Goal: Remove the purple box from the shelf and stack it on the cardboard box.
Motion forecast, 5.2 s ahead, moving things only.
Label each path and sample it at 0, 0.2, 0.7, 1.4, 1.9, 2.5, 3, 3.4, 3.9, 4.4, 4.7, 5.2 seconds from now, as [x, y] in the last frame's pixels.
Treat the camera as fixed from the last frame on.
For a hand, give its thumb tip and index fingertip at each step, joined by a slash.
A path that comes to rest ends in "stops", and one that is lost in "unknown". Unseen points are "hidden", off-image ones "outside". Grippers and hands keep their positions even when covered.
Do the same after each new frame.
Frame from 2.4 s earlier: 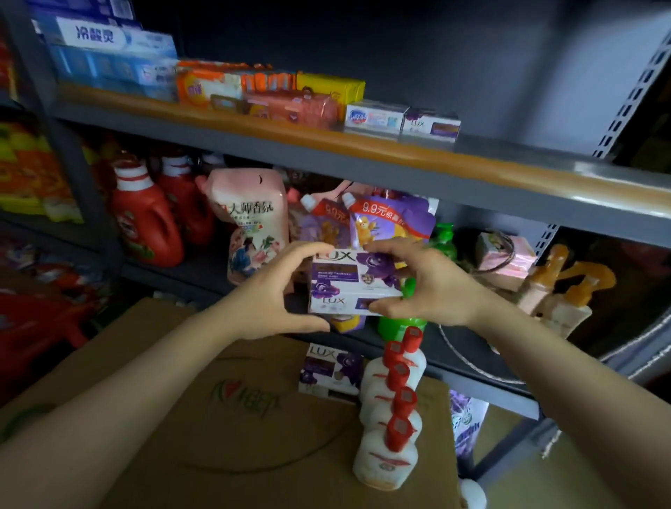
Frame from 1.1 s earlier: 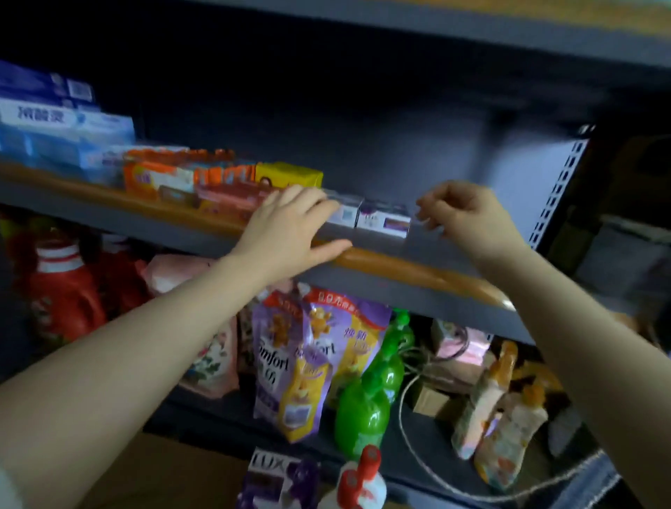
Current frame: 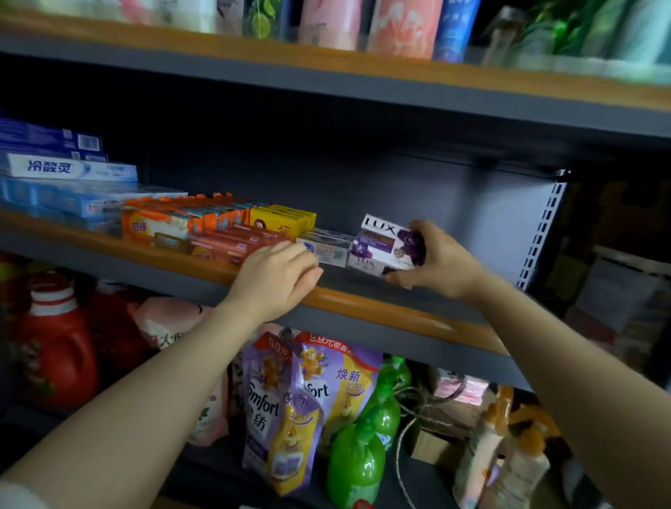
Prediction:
purple and white LUX soap box: [386, 249] [392, 268] [384, 333] [348, 346] [347, 385] [293, 467] outside outside outside stops
purple and white LUX soap box: hidden hidden [375, 251] [375, 251] [375, 251] [375, 251] [375, 251] [375, 251] [375, 251] [375, 251] [374, 255] [370, 269]
left hand: [318, 262]/[308, 273] [345, 231]/[360, 249] [353, 359]/[353, 307] [371, 390]/[364, 321] [317, 347]/[328, 344] [272, 489]/[267, 440] [255, 486]/outside [262, 489]/outside [325, 278]/[314, 264] [324, 273]/[311, 286] stops
right hand: [385, 277]/[399, 233] [384, 320]/[407, 241] [391, 366]/[406, 322] [363, 388]/[365, 343] [365, 402]/[380, 371] [306, 476]/[320, 431] [318, 459]/[320, 455] [309, 488]/[310, 476] [404, 239]/[394, 250] [378, 249]/[378, 230] [376, 257]/[373, 242] [370, 279]/[380, 261]

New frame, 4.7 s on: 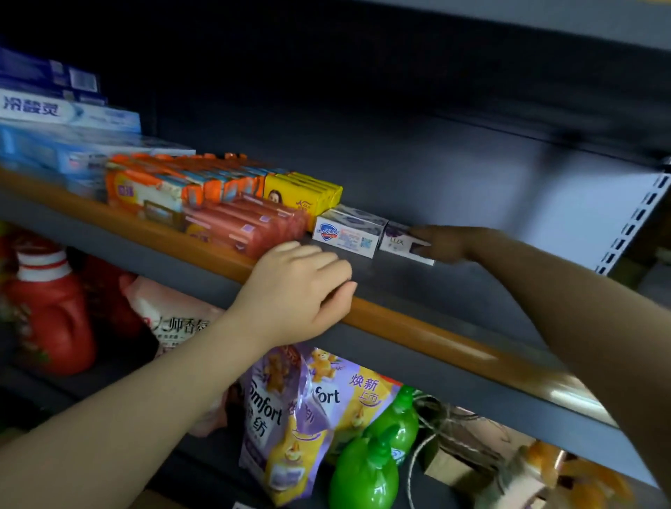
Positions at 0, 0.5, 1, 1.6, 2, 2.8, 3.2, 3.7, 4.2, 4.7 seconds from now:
purple and white LUX soap box: [408, 245] [404, 265] [400, 318] [365, 385] [361, 405] [362, 413] [331, 401] [283, 444] [287, 497] outside
left hand: [348, 274]/[330, 288] [346, 273]/[331, 290] [400, 330]/[383, 266] [300, 407]/[340, 370] [320, 454]/[325, 397] [289, 445]/[333, 494] [302, 442]/[309, 416] outside/[262, 444] outside/[282, 484] outside/[278, 449]
right hand: [410, 248]/[407, 227] [403, 278]/[417, 255] [371, 393]/[432, 275] [396, 431]/[412, 402] outside/[432, 444] [404, 434]/[394, 405] [370, 421]/[331, 438] outside/[304, 469] outside [360, 476]/[350, 453]

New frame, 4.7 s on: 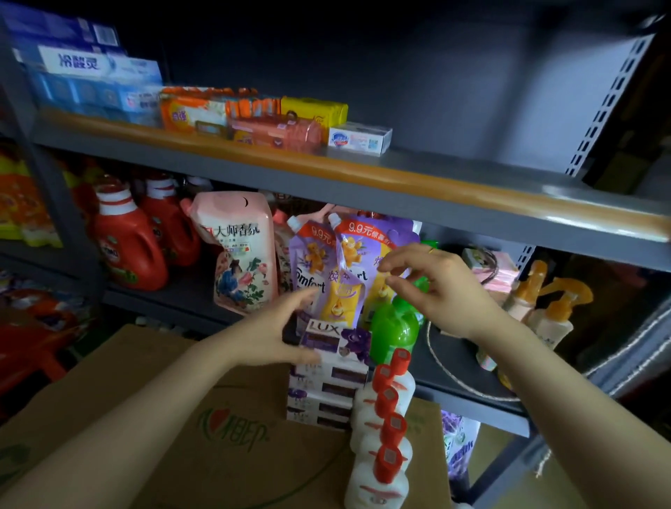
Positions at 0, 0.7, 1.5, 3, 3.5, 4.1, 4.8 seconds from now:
lavender Safeguard soap box: [359, 140] [359, 140] [380, 134] [383, 240] [370, 294] [301, 450] [312, 447]
left hand: [329, 357]/[328, 289] [351, 196]/[333, 153] [347, 189]/[335, 150] [371, 255]/[360, 195] [329, 269]/[352, 279] [280, 402]/[273, 403] [303, 245]/[303, 226]
right hand: [388, 276]/[380, 269] [379, 139]/[373, 129] [392, 153]/[404, 122] [377, 277]/[385, 234] [381, 265]/[371, 236] [352, 308]/[346, 310] [369, 257]/[364, 260]

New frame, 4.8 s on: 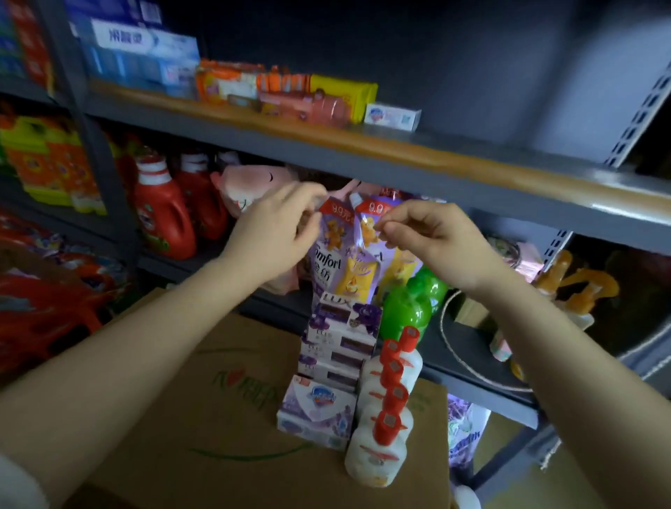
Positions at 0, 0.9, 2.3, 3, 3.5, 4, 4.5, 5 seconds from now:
lavender Safeguard soap box: [392, 118] [388, 119] [401, 115] [360, 194] [360, 223] [348, 266] [287, 423] [315, 392]
left hand: [319, 213]/[322, 198] [339, 134]/[348, 132] [383, 132]/[369, 119] [331, 208]/[333, 164] [355, 261]/[346, 209] [324, 225]/[335, 251] [274, 379]/[277, 385] [294, 357]/[297, 361]
right hand: [383, 230]/[377, 232] [411, 129]/[399, 116] [398, 172]/[434, 89] [379, 216]/[393, 165] [354, 241]/[378, 190] [385, 232]/[380, 268] [363, 278]/[364, 298] [354, 293]/[357, 305]

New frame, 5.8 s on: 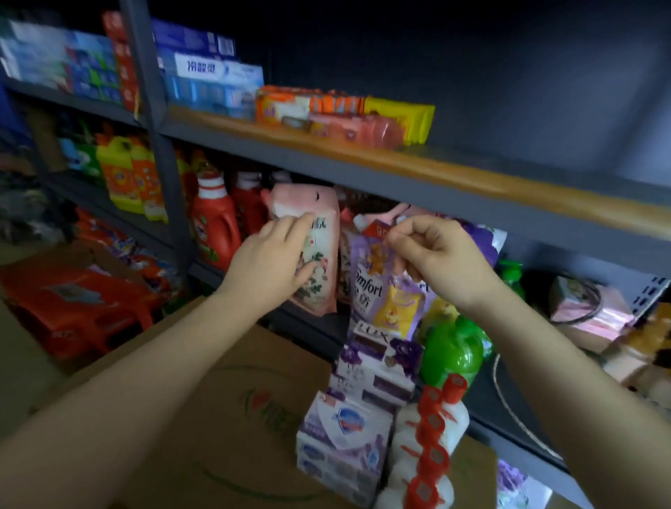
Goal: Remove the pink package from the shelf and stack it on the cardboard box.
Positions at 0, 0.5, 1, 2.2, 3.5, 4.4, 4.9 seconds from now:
pink wrapped soap bar: [346, 130] [346, 130] [367, 138] [412, 123] [285, 294] [281, 338] [283, 375]
pink wrapped soap bar: [352, 125] [352, 125] [352, 125] [361, 137] [262, 282] [257, 345] [307, 363]
left hand: [312, 259]/[308, 212] [298, 194]/[291, 131] [303, 175]/[294, 127] [350, 143]/[376, 123] [254, 303]/[257, 268] [257, 340]/[269, 322] [303, 353]/[312, 338]
right hand: [390, 236]/[390, 251] [356, 104]/[357, 97] [374, 126]/[377, 119] [425, 118]/[439, 112] [284, 310]/[281, 281] [294, 342]/[301, 342] [292, 363]/[312, 372]

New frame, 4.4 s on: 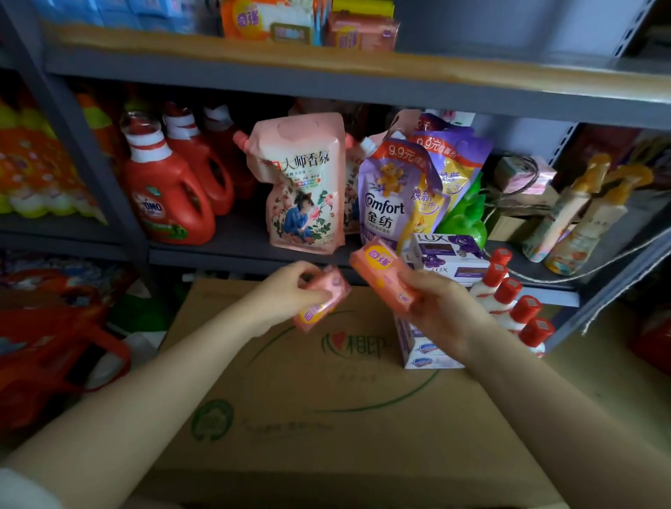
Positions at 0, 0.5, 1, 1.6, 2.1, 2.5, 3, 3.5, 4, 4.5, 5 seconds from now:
pink wrapped soap bar: [386, 276] [393, 308] [361, 338] [354, 338] [349, 331] [369, 329] stops
pink wrapped soap bar: [322, 299] [350, 299] [356, 299] stops
pink wrapped soap bar: [362, 36] [362, 36] [362, 36] [362, 36] [362, 36] [362, 36] [359, 41] outside outside [380, 120] [367, 197]
pink wrapped soap bar: hidden hidden hidden hidden hidden hidden hidden [364, 37] outside [313, 125] [297, 228]
left hand: [331, 293]/[326, 273] [353, 291]/[346, 276] [345, 308]/[350, 283] [337, 303]/[348, 282] [335, 296]/[346, 272] [305, 129]/[300, 47] [311, 104]/[300, 74] outside outside [333, 138]/[319, 122] [317, 234]/[302, 226]
right hand: [396, 275]/[398, 273] [389, 295]/[407, 295] [345, 338]/[373, 314] [352, 353]/[337, 330] [353, 325]/[354, 312] [401, 68]/[397, 71] [364, 38]/[366, 21] outside outside [367, 154]/[388, 107] [368, 208]/[355, 195]

